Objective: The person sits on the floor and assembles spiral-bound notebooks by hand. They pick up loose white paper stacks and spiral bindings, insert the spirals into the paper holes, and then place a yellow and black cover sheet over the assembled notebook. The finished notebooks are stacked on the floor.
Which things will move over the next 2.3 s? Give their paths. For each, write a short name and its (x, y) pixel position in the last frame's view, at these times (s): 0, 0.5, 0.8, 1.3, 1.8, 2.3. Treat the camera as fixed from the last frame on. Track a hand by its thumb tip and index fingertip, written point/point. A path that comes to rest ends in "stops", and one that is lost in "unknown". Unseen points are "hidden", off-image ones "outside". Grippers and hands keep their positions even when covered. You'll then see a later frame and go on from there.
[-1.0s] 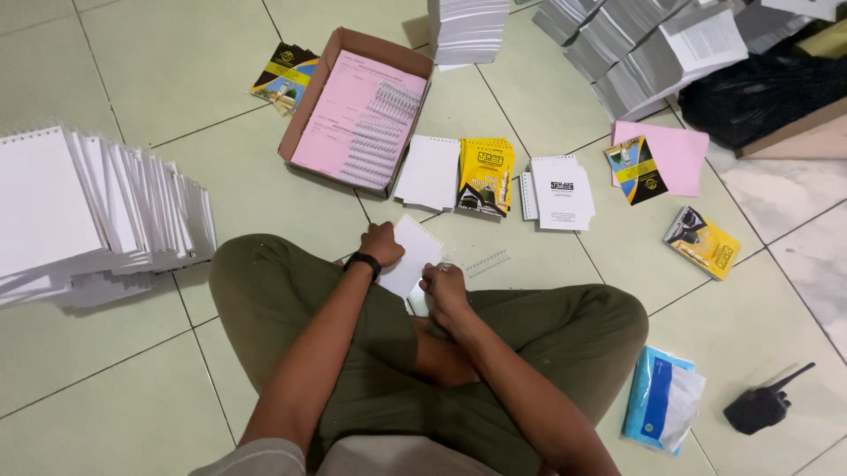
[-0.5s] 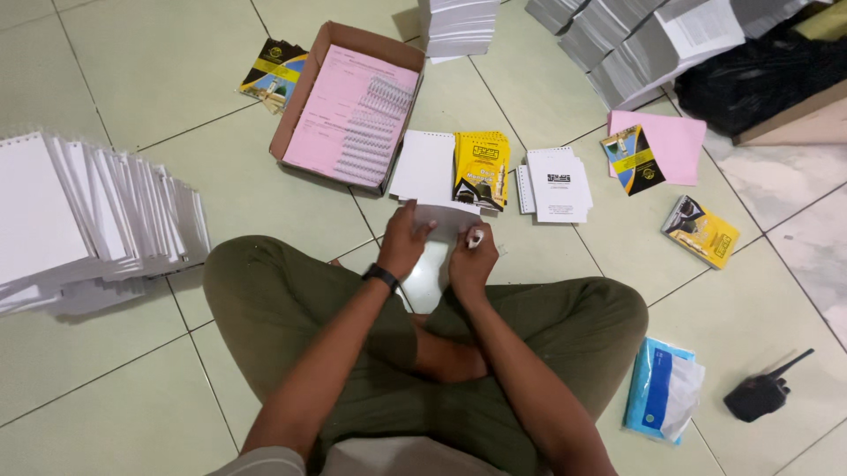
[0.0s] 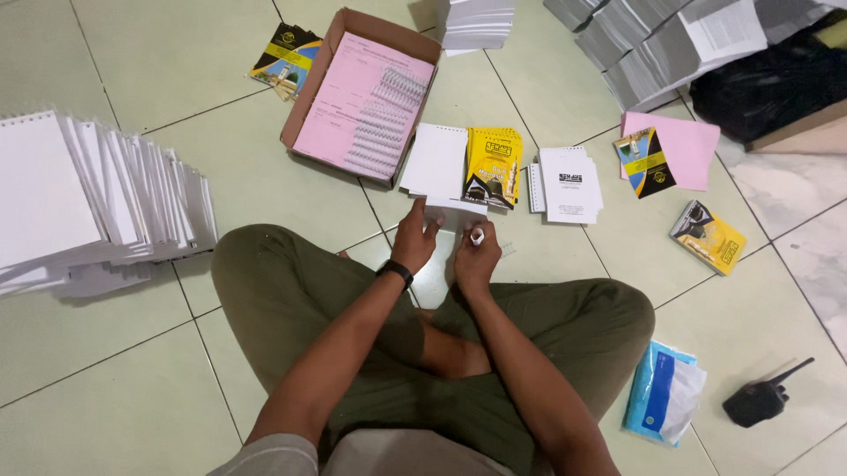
white hole-punched paper stack: (454, 214) (456, 233) (460, 253) stops
white wire spiral binding: (476, 235) (504, 221) (503, 206) (493, 210) (506, 207) (501, 205)
left hand: (438, 220)/(434, 206) (450, 229)/(447, 213) (459, 248)/(457, 235) (463, 251)/(466, 240) (461, 251)/(464, 240) (460, 246)/(462, 234)
right hand: (473, 227)/(476, 236) (489, 225)/(498, 222) (500, 207)/(510, 195) (482, 217)/(489, 193) (505, 215)/(495, 198) (497, 217)/(504, 217)

